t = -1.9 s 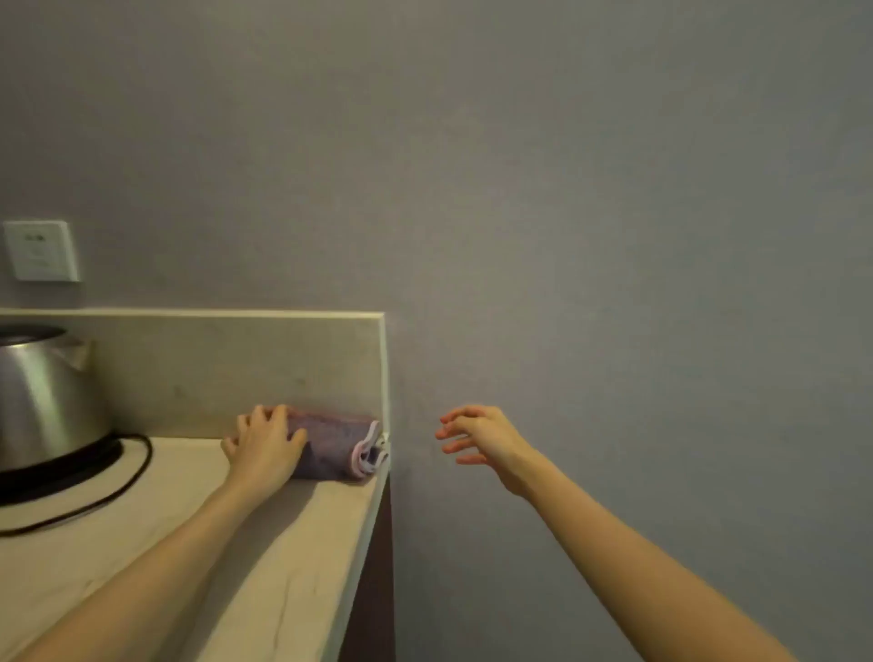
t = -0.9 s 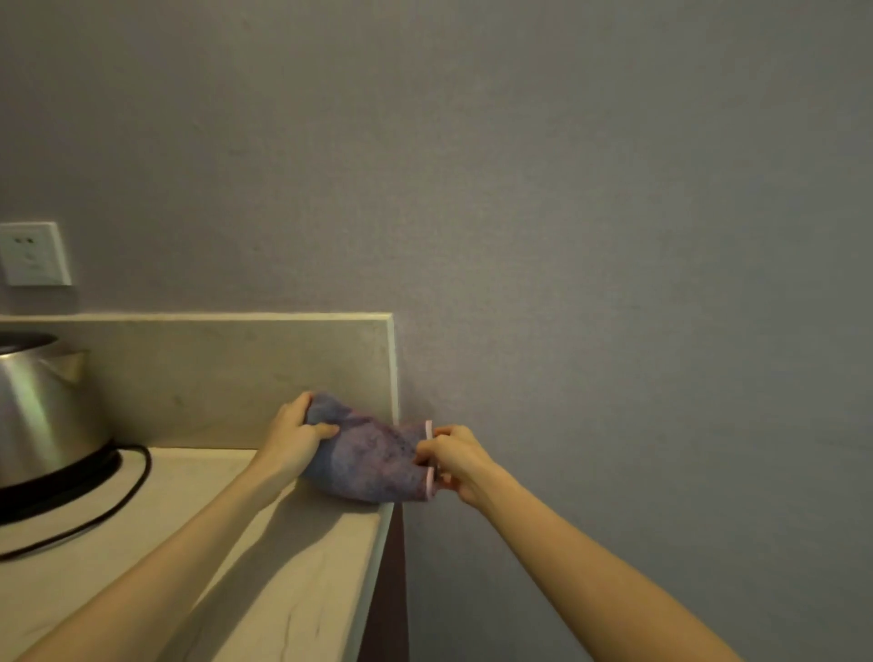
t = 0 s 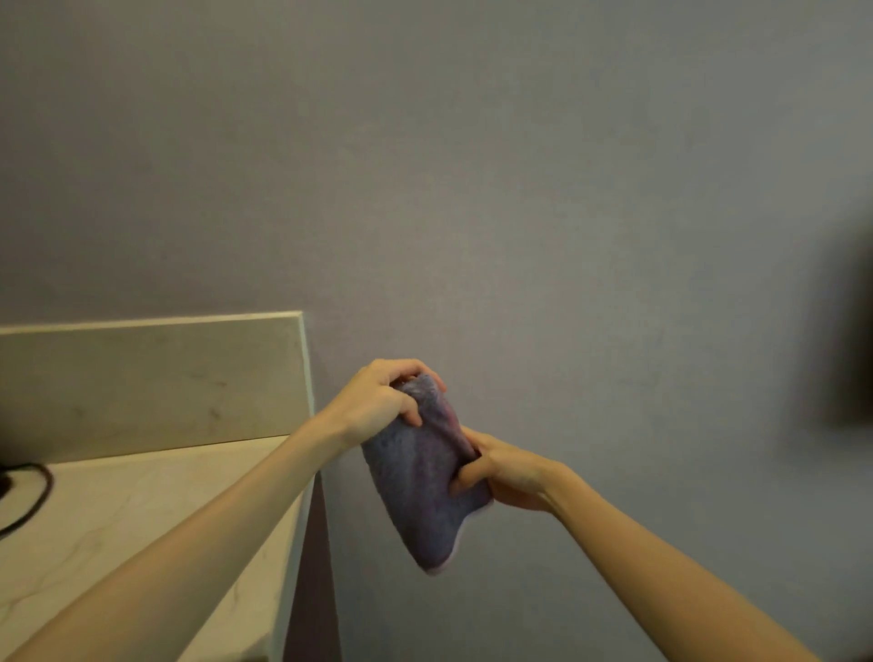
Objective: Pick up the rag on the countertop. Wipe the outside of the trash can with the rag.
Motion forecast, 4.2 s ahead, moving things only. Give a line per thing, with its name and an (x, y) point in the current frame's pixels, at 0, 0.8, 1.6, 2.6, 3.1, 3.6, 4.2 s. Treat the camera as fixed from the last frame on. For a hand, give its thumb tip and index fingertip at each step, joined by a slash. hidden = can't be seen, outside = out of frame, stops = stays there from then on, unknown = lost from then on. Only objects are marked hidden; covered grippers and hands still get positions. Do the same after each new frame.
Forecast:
purple rag: (424, 474) (650, 525) outside outside outside outside outside
left hand: (415, 425)/(442, 396) (622, 449)/(610, 405) (555, 613)/(547, 608) outside outside outside outside
right hand: (454, 496)/(414, 444) (637, 510)/(617, 490) (582, 642)/(570, 629) outside outside outside outside

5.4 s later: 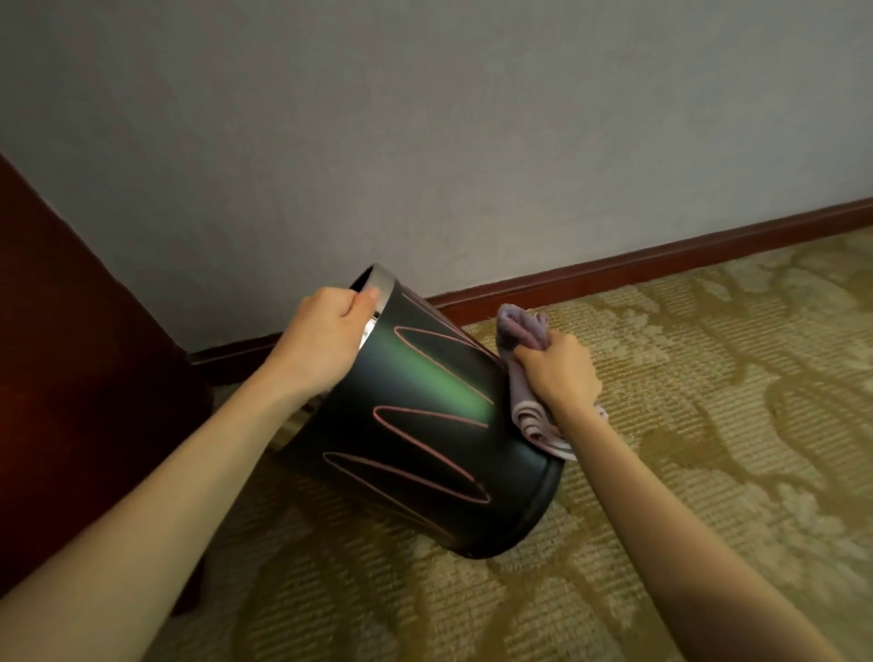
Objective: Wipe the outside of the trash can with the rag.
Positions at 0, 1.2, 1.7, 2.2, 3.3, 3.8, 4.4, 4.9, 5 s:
purple rag: (529, 386) (522, 388) (512, 401) (526, 373) (539, 377) (502, 377) (484, 339) (498, 348) (491, 356)
black trash can with silver rim: (419, 416) (425, 412) (419, 409) (442, 416) (447, 415) (433, 403) (433, 413) (437, 407) (436, 404)
left hand: (372, 282)/(345, 327) (380, 280)/(353, 316) (380, 286)/(353, 325) (396, 288)/(370, 333) (463, 301)/(434, 349) (431, 279)/(404, 319) (406, 306)/(376, 352) (423, 295)/(399, 339) (419, 287)/(398, 332)
right hand: (517, 347)/(533, 347) (518, 347)/(533, 345) (506, 356)/(536, 347) (508, 341)/(532, 335) (518, 338)/(537, 341) (497, 362)/(534, 353) (458, 305)/(491, 285) (490, 310)/(507, 311) (489, 316)/(509, 319)

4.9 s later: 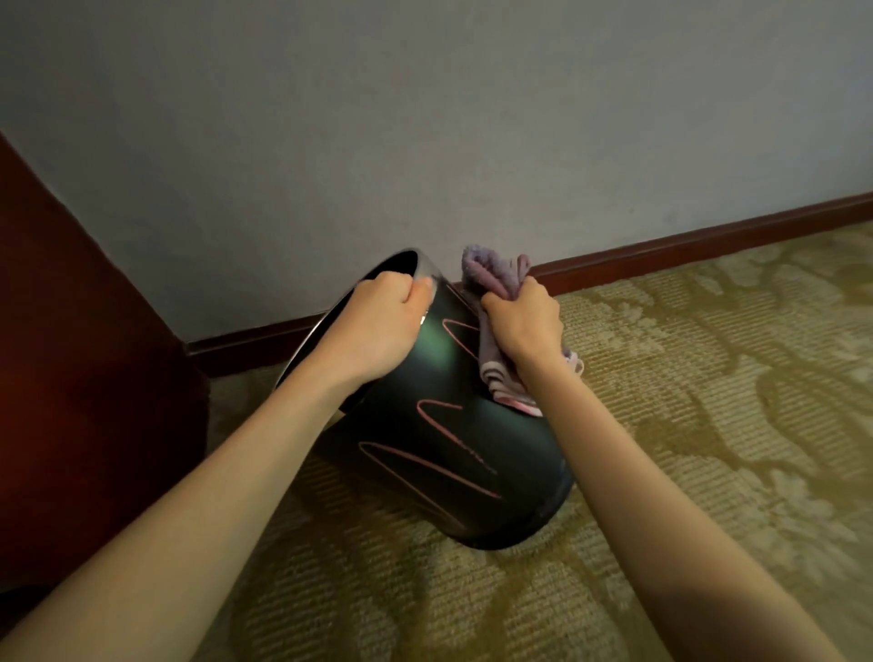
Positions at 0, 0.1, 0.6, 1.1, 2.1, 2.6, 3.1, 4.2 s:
purple rag: (498, 332) (491, 338) (453, 341) (458, 304) (449, 291) (450, 297) (442, 334) (562, 411)
left hand: (425, 273)/(402, 316) (421, 265)/(401, 309) (403, 268)/(387, 308) (397, 283)/(375, 331) (413, 286)/(416, 330) (409, 273)/(394, 312) (392, 259)/(395, 295) (451, 288)/(431, 312)
right hand: (490, 293)/(506, 295) (489, 297)/(509, 302) (446, 289)/(482, 289) (444, 271)/(465, 262) (432, 251)/(454, 245) (444, 256)/(456, 258) (436, 310)/(465, 296) (562, 368)/(576, 360)

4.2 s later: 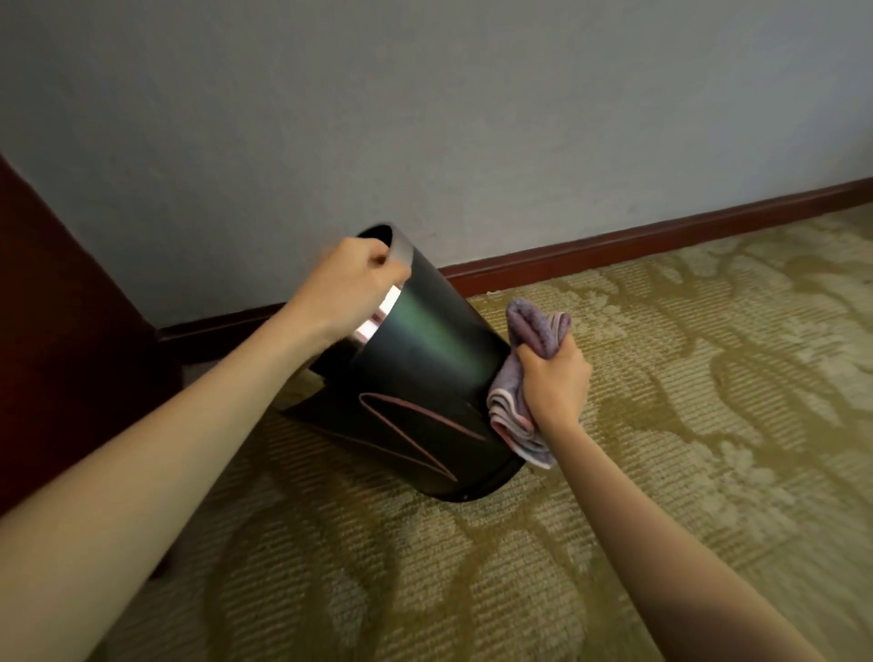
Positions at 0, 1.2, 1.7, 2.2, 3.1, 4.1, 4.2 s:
purple rag: (522, 384) (634, 474) (570, 422) (498, 392) (476, 352) (457, 342) (463, 340)
black trash can with silver rim: (406, 369) (511, 410) (415, 415) (359, 388) (362, 377) stops
left hand: (411, 261)/(393, 284) (565, 455)/(507, 423) (427, 318)/(369, 361) (312, 278)/(281, 331) (309, 273)/(277, 333) (302, 273)/(281, 327) (308, 269)/(290, 319)
right hand: (522, 343)/(536, 336) (639, 434)/(644, 439) (574, 381)/(582, 395) (498, 352)/(506, 356) (467, 310)/(489, 313) (448, 298)/(475, 298) (453, 298)/(478, 299)

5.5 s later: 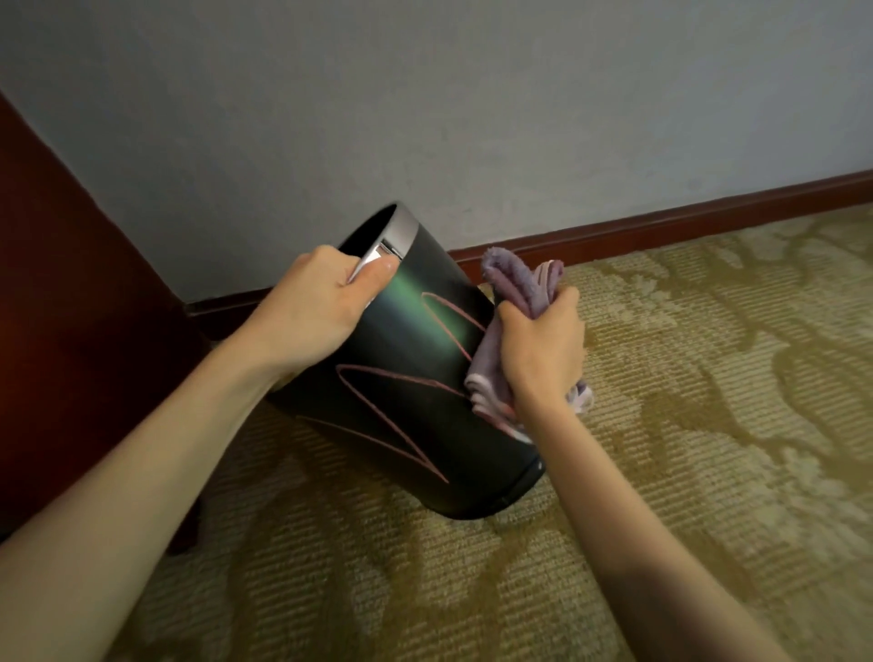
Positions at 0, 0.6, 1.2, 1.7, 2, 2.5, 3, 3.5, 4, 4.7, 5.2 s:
purple rag: (507, 341) (485, 326) (472, 317) (453, 307) (454, 291) (440, 320) (479, 283) (427, 278) (438, 270) (451, 325) (534, 365)
black trash can with silver rim: (413, 366) (407, 362) (404, 362) (395, 359) (393, 362) (397, 364) (407, 365) (405, 365) (402, 361) (379, 354) (407, 361)
left hand: (394, 254)/(339, 303) (387, 252)/(333, 300) (387, 242)/(335, 289) (365, 248)/(320, 302) (362, 259)/(320, 320) (387, 236)/(354, 285) (435, 267)/(390, 333) (382, 232)/(374, 294) (387, 243)/(382, 302) (327, 230)/(315, 283) (377, 240)/(338, 301)
right hand: (507, 300)/(539, 303) (482, 283)/(517, 282) (474, 291)/(508, 284) (435, 262)/(481, 250) (439, 242)/(472, 239) (429, 304)/(478, 285) (469, 230)/(498, 219) (419, 253)/(463, 238) (443, 220)/(471, 220) (439, 308)/(474, 290) (535, 328)/(558, 324)

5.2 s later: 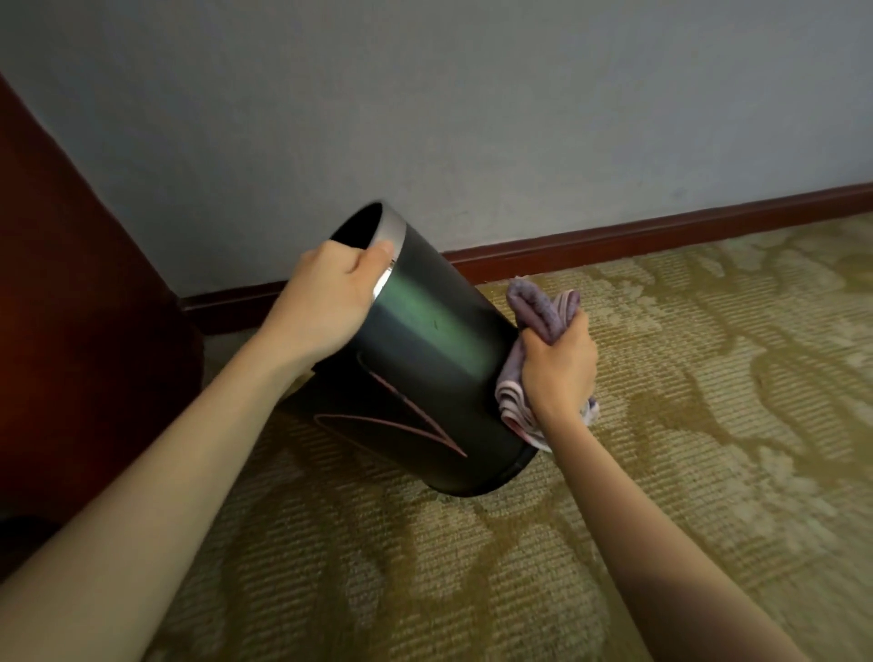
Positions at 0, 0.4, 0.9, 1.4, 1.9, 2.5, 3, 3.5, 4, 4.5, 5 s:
purple rag: (529, 363) (562, 394) (628, 489) (617, 477) (614, 476) (558, 416) (499, 376) (458, 365) (469, 348) (458, 352) (477, 345)
black trash can with silver rim: (412, 355) (434, 367) (524, 385) (534, 404) (515, 405) (411, 421) (387, 381) (350, 381) (363, 377) (369, 382) (383, 382)
left hand: (385, 237)/(347, 295) (475, 271)/(441, 319) (651, 407)/(636, 399) (566, 465)/(517, 444) (563, 439)/(502, 442) (435, 288)/(392, 364) (344, 219)/(313, 288) (283, 233)/(264, 305) (289, 224)/(278, 294) (306, 235)/(294, 305) (351, 236)/(327, 282)
right hand: (531, 327)/(553, 324) (565, 356)/(588, 347) (628, 440)/(628, 428) (621, 443)/(620, 433) (624, 440)/(624, 432) (561, 380)/(567, 366) (503, 339)/(536, 330) (456, 328)/(499, 310) (466, 318)/(501, 305) (456, 315)/(495, 304) (479, 307)/(510, 304)

